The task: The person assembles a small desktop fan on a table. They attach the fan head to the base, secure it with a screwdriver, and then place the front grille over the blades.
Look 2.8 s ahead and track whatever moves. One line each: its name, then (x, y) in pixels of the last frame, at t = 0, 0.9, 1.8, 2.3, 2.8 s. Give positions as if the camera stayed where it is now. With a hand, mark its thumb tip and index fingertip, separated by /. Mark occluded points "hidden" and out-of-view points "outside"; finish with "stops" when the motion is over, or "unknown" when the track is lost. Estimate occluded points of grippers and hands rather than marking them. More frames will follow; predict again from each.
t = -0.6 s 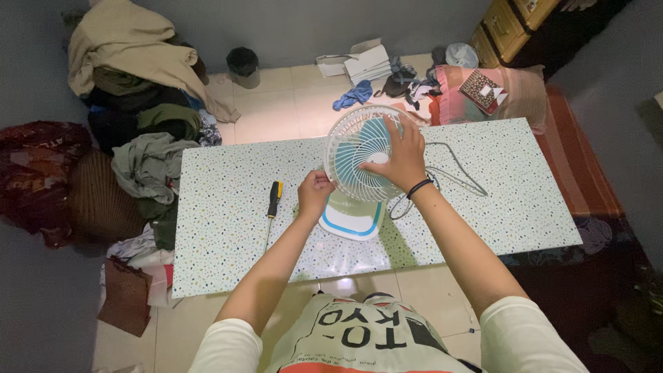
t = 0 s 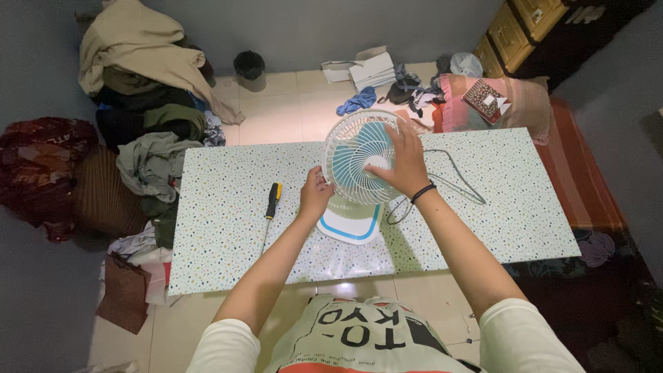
left hand: (333, 186)/(321, 168) (355, 181)/(318, 146) (355, 185)/(318, 145) (354, 179)/(315, 145) (352, 175)/(316, 149)
right hand: (367, 170)/(388, 124) (391, 171)/(422, 140) (386, 172)/(415, 133) (385, 173)/(417, 138) (386, 173)/(407, 144)

